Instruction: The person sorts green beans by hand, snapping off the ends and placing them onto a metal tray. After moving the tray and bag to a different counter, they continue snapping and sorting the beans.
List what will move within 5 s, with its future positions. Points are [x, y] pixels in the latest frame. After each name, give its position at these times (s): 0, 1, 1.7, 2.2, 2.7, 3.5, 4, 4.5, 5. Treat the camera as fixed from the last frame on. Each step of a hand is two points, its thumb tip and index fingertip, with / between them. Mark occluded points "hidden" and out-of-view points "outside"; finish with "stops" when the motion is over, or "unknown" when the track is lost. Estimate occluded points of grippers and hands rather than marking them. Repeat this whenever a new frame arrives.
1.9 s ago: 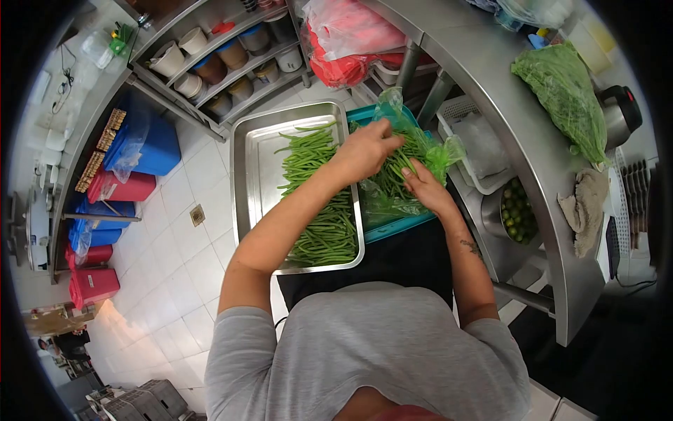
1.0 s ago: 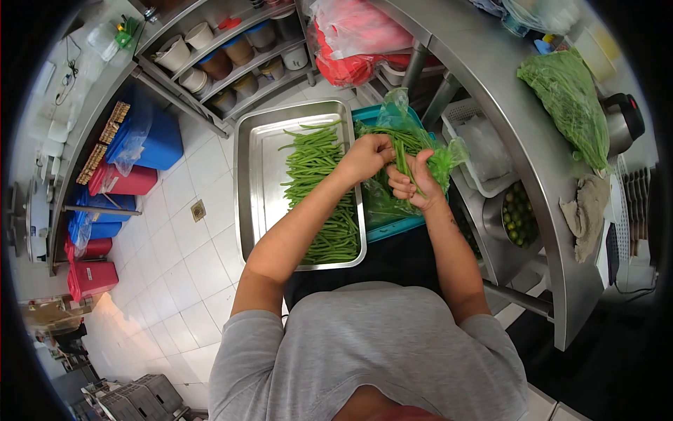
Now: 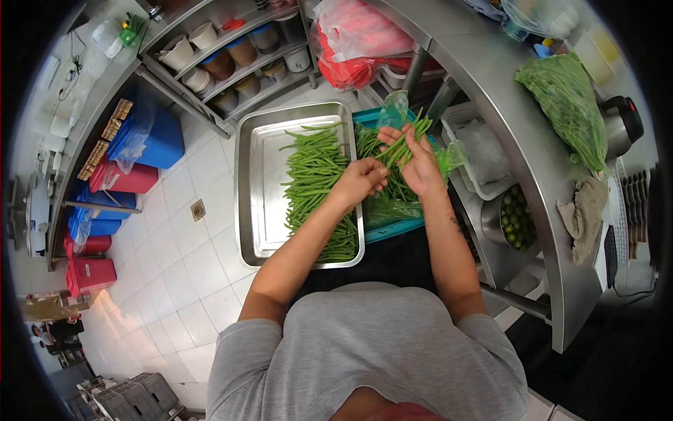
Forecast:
bunch of green beans: [405, 145] [404, 149] [399, 143] [402, 145] [381, 145] [366, 147] [372, 146] [377, 138] [349, 114]
left hand: [386, 168]/[386, 176] [366, 153]/[368, 143] [379, 166]/[373, 166] [380, 147]/[379, 151] [359, 146]/[355, 146] [348, 156]/[342, 160] [362, 157]/[357, 163] [353, 152]/[353, 155] [345, 158]/[344, 161]
right hand: [412, 128]/[403, 129] [402, 137]/[396, 136] [409, 129]/[396, 126] [408, 131]/[400, 130] [382, 132]/[371, 130] [369, 133]/[359, 134] [372, 135]/[355, 135] [384, 124]/[367, 124] [351, 101]/[342, 108]

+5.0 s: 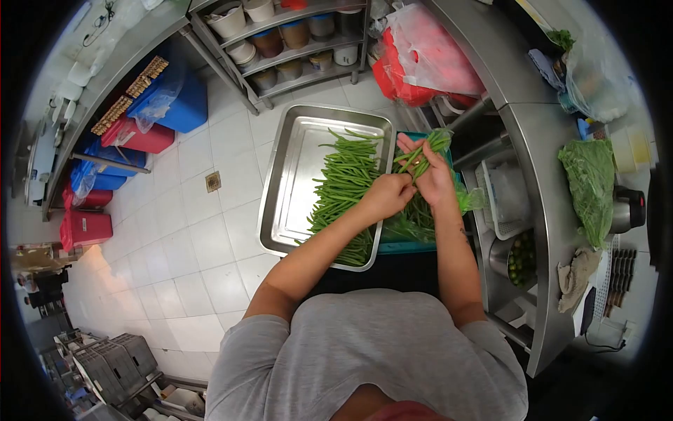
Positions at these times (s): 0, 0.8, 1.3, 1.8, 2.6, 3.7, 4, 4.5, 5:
bunch of green beans: [424, 152] [422, 176] [439, 169] [431, 170] [428, 174] [371, 184] [357, 189] [351, 192] [348, 145]
left hand: [409, 189]/[407, 191] [405, 183]/[405, 188] [419, 229]/[411, 229] [418, 183]/[417, 177] [419, 187]/[418, 177] [354, 184]/[350, 186] [338, 196]/[336, 196] [293, 197]/[297, 203] [318, 224]/[321, 229]
right hand: [429, 141]/[419, 144] [423, 169]/[411, 168] [446, 158]/[436, 155] [430, 161]/[419, 160] [423, 163]/[413, 162] [362, 183]/[355, 186] [345, 198]/[345, 195] [349, 212]/[348, 203] [346, 159]/[347, 146]

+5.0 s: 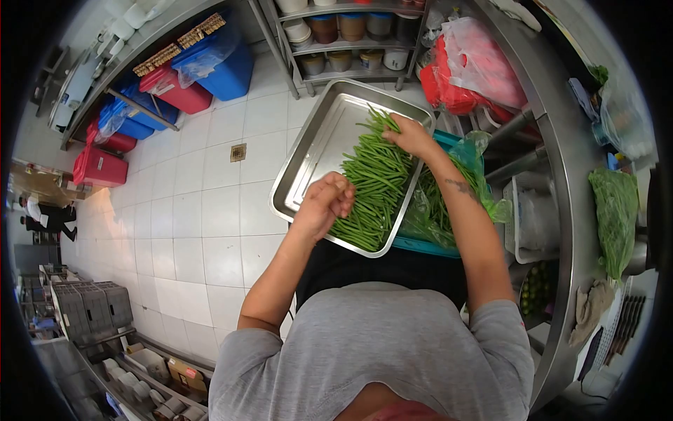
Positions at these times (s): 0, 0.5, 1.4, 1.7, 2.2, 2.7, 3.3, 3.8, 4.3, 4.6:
left hand: [343, 182]/[344, 189] [460, 199]/[468, 191] [388, 104]/[384, 105] [373, 119]/[380, 114] [380, 138]/[380, 133] [436, 151]/[438, 147] [430, 200]/[437, 188] [446, 178]/[451, 171] [436, 167]/[434, 165] [424, 174]/[425, 168]
right hand: [382, 138]/[385, 126] [441, 125]/[438, 120] [405, 127]/[403, 125] [400, 134]/[401, 130] [403, 142]/[404, 138] [454, 178]/[456, 170] [463, 187]/[464, 183] [462, 180]/[459, 170] [463, 155]/[467, 147] [427, 163]/[419, 164]

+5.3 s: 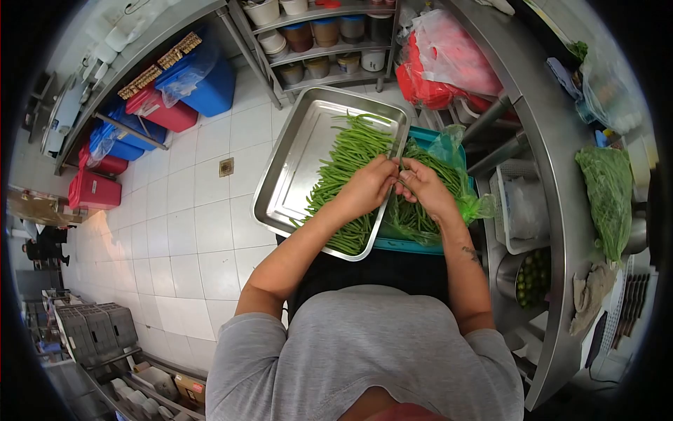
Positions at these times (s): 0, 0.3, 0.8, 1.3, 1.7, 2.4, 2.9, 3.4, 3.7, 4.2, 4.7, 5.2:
single green bean: hidden hidden hidden hidden hidden hidden hidden [368, 108] [413, 131] [423, 152] [394, 117] hidden
left hand: [393, 180]/[393, 175] [389, 155]/[392, 153] [419, 163]/[422, 162] [421, 185]/[423, 190] [405, 176]/[405, 186] [419, 182]/[417, 179] [351, 118]/[346, 114] [362, 108]/[364, 104] [395, 149]/[391, 152] [413, 164]/[410, 175] [420, 214]/[421, 207] [400, 206]/[403, 199]
right hand: [401, 170]/[394, 176] [410, 181]/[403, 190] [423, 186]/[419, 193] [459, 134]/[448, 144] [456, 140]/[442, 150] [431, 143]/[423, 156] [360, 114]/[360, 119] [373, 110]/[371, 100] [418, 112]/[412, 112] [432, 136]/[429, 132] [401, 111]/[399, 106] [423, 199]/[430, 191]

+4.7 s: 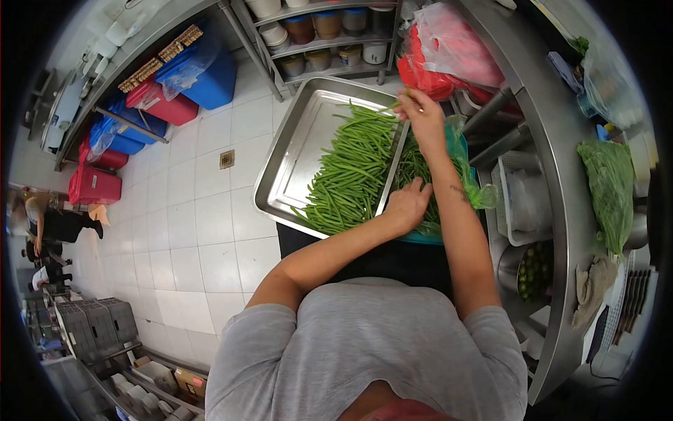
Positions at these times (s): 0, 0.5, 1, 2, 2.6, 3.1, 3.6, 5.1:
small bunch of green beans: hidden hidden hidden [429, 174] [444, 155] [427, 153] [424, 101] hidden
left hand: [422, 203]/[423, 195] [402, 194]/[405, 187] [419, 170]/[419, 153] [422, 169]/[421, 164] [415, 163]/[423, 167] [410, 148]/[415, 154] [432, 193]/[425, 197] [428, 174]/[427, 175]
right hand: [404, 99]/[401, 94] [425, 189]/[432, 180] [428, 173]/[431, 166] [434, 176]/[431, 178] [453, 140]/[446, 135] [435, 138]/[430, 135] [426, 93]/[420, 85] [424, 165]/[425, 159]

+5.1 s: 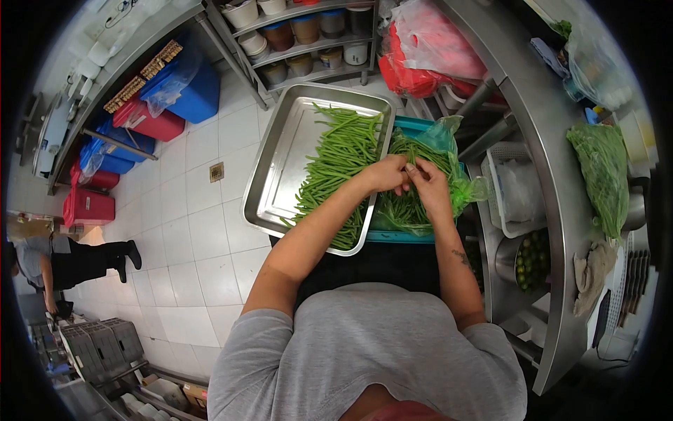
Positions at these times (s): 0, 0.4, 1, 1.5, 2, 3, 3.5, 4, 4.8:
small bunch of green beans: hidden hidden hidden hidden hidden [427, 163] [440, 151] stops
left hand: [415, 174]/[414, 175] [417, 176]/[409, 177] [411, 162]/[408, 160] [412, 167]/[413, 160] [404, 161]/[408, 153] [420, 160]/[415, 157] [413, 160]/[414, 168] [409, 149]/[404, 159] [411, 162]/[413, 164]
right hand: [410, 165]/[411, 159] [419, 164]/[417, 167] [421, 166]/[420, 171] [423, 171]/[423, 174] [421, 166]/[421, 167] [428, 166]/[425, 174] [445, 144]/[436, 144] [443, 147]/[434, 147] [454, 146]/[447, 144]

